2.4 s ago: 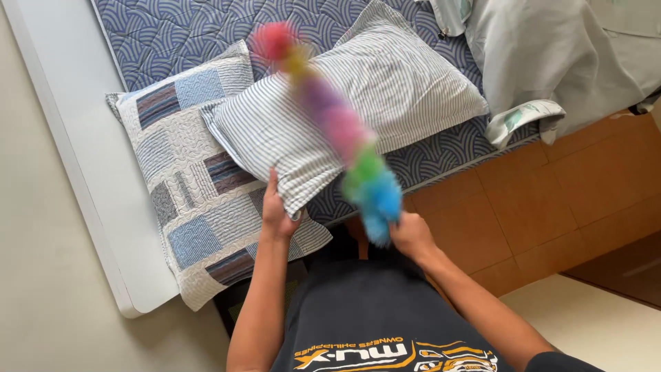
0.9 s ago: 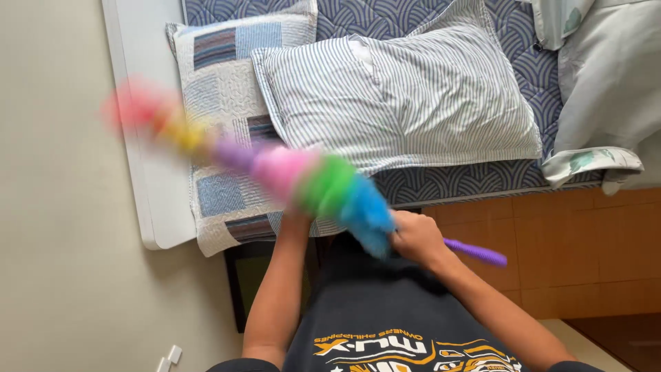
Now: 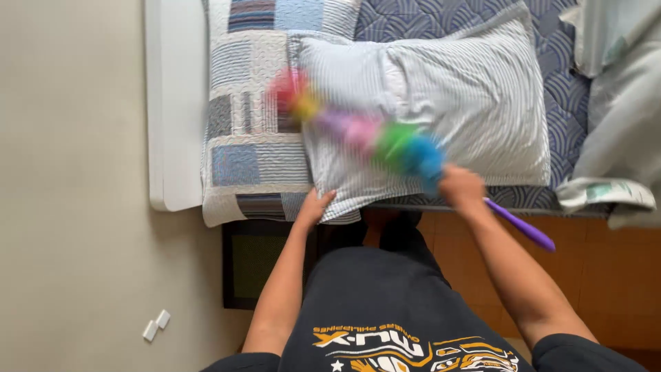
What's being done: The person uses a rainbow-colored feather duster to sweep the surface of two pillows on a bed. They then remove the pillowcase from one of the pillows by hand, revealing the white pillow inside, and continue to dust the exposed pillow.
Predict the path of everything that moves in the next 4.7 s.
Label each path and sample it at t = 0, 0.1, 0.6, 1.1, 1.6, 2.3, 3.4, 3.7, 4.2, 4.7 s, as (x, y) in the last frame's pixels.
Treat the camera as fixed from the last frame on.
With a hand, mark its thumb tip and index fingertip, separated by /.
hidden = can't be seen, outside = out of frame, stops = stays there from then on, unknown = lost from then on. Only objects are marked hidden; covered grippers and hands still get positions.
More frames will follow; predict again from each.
rainbow feather duster: (390, 145) (442, 99) (396, 90) (367, 167) (364, 188) (539, 155) (494, 114) (450, 130) (429, 122) (343, 209)
striped pillowcase: (429, 109) (415, 116) (429, 110) (411, 108) (429, 111) (397, 117) (406, 121) (404, 124) (401, 122) (404, 113)
left hand: (333, 191)/(331, 186) (335, 192)/(328, 184) (332, 197)/(322, 195) (310, 170)/(326, 161) (302, 178)/(314, 172) (300, 189)/(294, 200) (315, 193)/(311, 201) (316, 193)/(313, 201) (303, 197)/(311, 198) (285, 208)/(299, 191)
right hand: (445, 176)/(445, 178) (464, 148)/(470, 156) (436, 116)/(440, 121) (426, 187)/(435, 186) (427, 210)/(429, 213) (520, 228)/(519, 238) (516, 173)/(512, 187) (492, 184)/(498, 201) (459, 178)/(461, 196) (423, 224)/(423, 224)

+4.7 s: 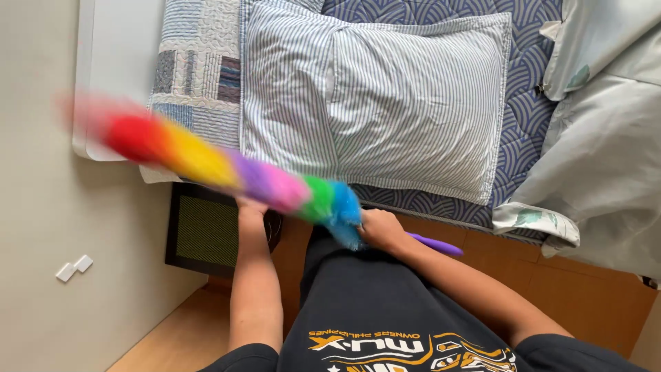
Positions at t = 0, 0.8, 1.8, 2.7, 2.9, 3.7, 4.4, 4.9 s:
rainbow feather duster: (281, 190) (330, 103) (353, 96) (570, 115) (521, 116) stops
striped pillowcase: (372, 103) (382, 105) (395, 107) (384, 105) (383, 98) (365, 99) (369, 132) (367, 126)
white quilted pillow: hidden hidden hidden hidden hidden (372, 44) (322, 121) (322, 121)
left hand: (230, 178)/(250, 163) (255, 173)/(262, 179) (279, 171)/(276, 170) (267, 170)/(261, 175) (264, 171)/(269, 181) (213, 146)/(219, 153) (308, 179)/(285, 149) (295, 166)/(286, 155)
right hand: (356, 221)/(358, 221) (362, 163)/(369, 170) (366, 165)/(369, 177) (551, 171)/(564, 173) (474, 165)/(479, 171) (420, 191)/(405, 210) (286, 148)/(298, 152) (303, 176)/(296, 167)

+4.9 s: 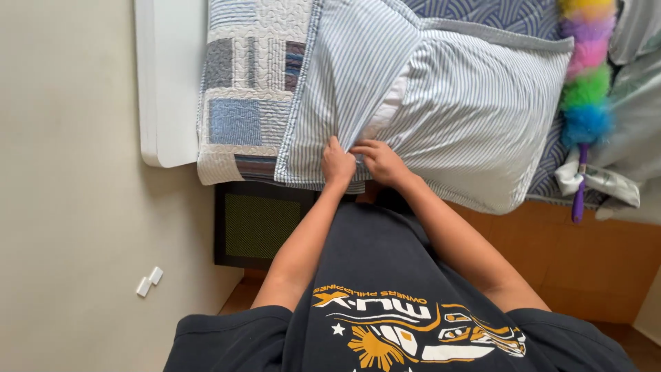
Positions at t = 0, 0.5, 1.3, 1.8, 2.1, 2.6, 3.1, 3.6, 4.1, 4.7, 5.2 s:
striped pillowcase: (426, 105) (435, 92) (461, 88) (452, 107) (448, 110) (445, 112) (445, 130) (451, 132) (487, 122) (489, 105) (430, 15)
white quilted pillow: (388, 105) (402, 84) (405, 130) (388, 118) (380, 128) (385, 123) (369, 142) (374, 171) (393, 142) (424, 96) (322, 12)
left hand: (345, 151)/(336, 140) (359, 143)/(353, 129) (346, 133)/(338, 112) (346, 138)/(343, 133) (332, 117)/(328, 101) (349, 77)/(369, 53) (321, 98)/(319, 72) (330, 99)/(333, 83) (374, 61)/(385, 47) (356, 102)/(352, 82) (314, 106)/(318, 99)
right hand: (363, 160)/(354, 152) (353, 132)/(349, 115) (427, 154)/(439, 149) (354, 166)/(340, 132) (353, 174)/(350, 161) (356, 185)/(355, 175) (363, 226)/(362, 215) (338, 121)/(363, 111) (367, 127)/(390, 125) (447, 5)/(442, 17) (319, 83)/(334, 54)

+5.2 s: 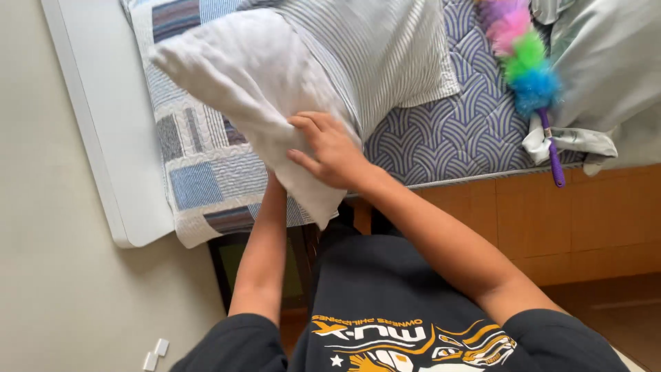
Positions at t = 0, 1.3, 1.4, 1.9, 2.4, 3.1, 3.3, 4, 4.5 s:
striped pillowcase: (372, 52) (342, 103) (346, 102) (340, 115) (328, 124) (337, 107) (345, 107) (345, 119) (367, 126)
white quilted pillow: (274, 98) (250, 155) (250, 152) (223, 169) (218, 152) (219, 134) (229, 116) (220, 127) (222, 128)
left hand: (299, 163)/(302, 154) (242, 203)/(253, 193) (234, 200)/(249, 195) (189, 206)/(193, 217) (258, 160)/(230, 153) (222, 144)/(202, 140) (215, 88)/(204, 79) (220, 80)/(210, 78) (222, 79)/(211, 77)
right hand: (291, 153)/(295, 126) (406, 133)/(389, 152) (397, 134)/(375, 146) (407, 159)/(399, 167) (422, 131)/(417, 142) (431, 54)/(433, 62) (387, 13)/(393, 19) (417, 37)/(421, 49) (429, 29)/(433, 29)

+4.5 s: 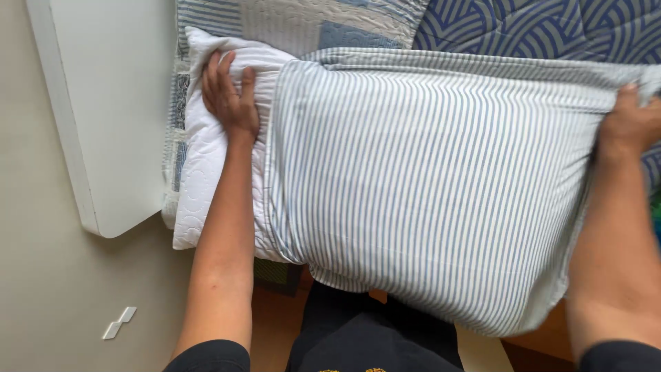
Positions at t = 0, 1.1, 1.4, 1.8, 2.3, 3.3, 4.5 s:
striped pillowcase: (429, 186) (427, 224) (475, 249) (459, 202) (450, 182) (382, 182) (452, 195)
white quilted pillow: (227, 150) (240, 254) (274, 295) (269, 223) (267, 203) (194, 181) (254, 175)
left hand: (247, 72)/(233, 57) (258, 222)/(225, 233) (232, 269)/(208, 289) (234, 243)/(189, 235) (252, 286)/(267, 261) (209, 257)/(232, 225) (274, 236)/(295, 233)
right hand: (618, 96)/(624, 93) (371, 182)/(393, 135) (483, 169)/(511, 185) (436, 244)/(482, 226) (447, 271)/(425, 281) (481, 290)/(461, 271) (546, 288)/(539, 278)

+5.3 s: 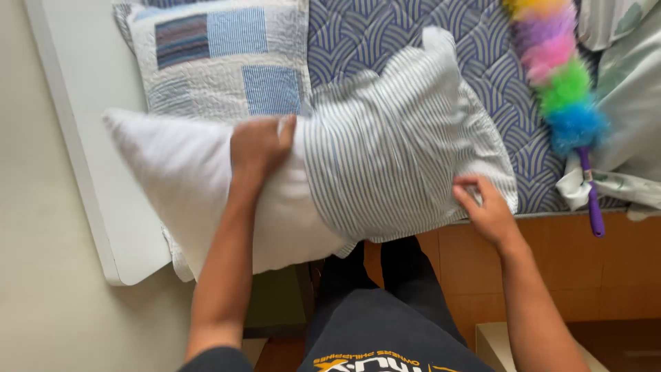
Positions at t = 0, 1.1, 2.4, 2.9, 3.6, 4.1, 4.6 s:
striped pillowcase: (403, 150) (428, 171) (417, 140) (494, 122) (489, 174) (548, 25) (548, 25)
white quilted pillow: (238, 191) (209, 234) (236, 163) (268, 163) (269, 172) (269, 179) (295, 174)
left hand: (292, 119)/(276, 136) (212, 181)/(207, 198) (268, 217)/(291, 226) (235, 229)/(252, 228) (252, 213)/(265, 203) (259, 239)/(269, 231) (227, 185)/(237, 172)
right hand: (457, 190)/(458, 180) (590, 100)/(610, 105) (447, 206)/(455, 199) (601, 121)/(569, 107) (517, 189)/(511, 184) (470, 154)/(466, 143) (450, 194)/(437, 186)

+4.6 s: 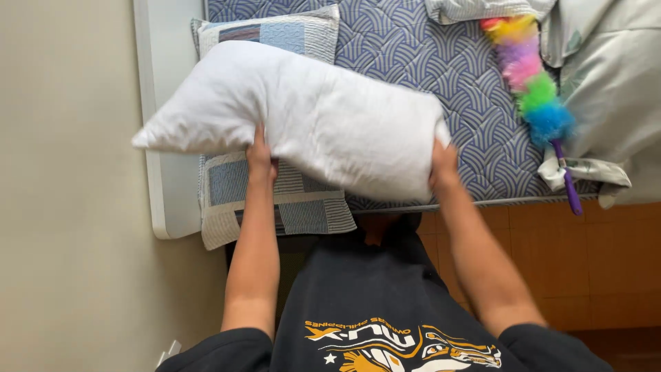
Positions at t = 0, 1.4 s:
rainbow feather duster: (535, 95) (499, 106)
white quilted pillow: (310, 119) (354, 143)
left hand: (257, 124)/(264, 124) (355, 185)/(352, 187)
right hand: (431, 133)/(422, 134) (501, 173)/(522, 170)

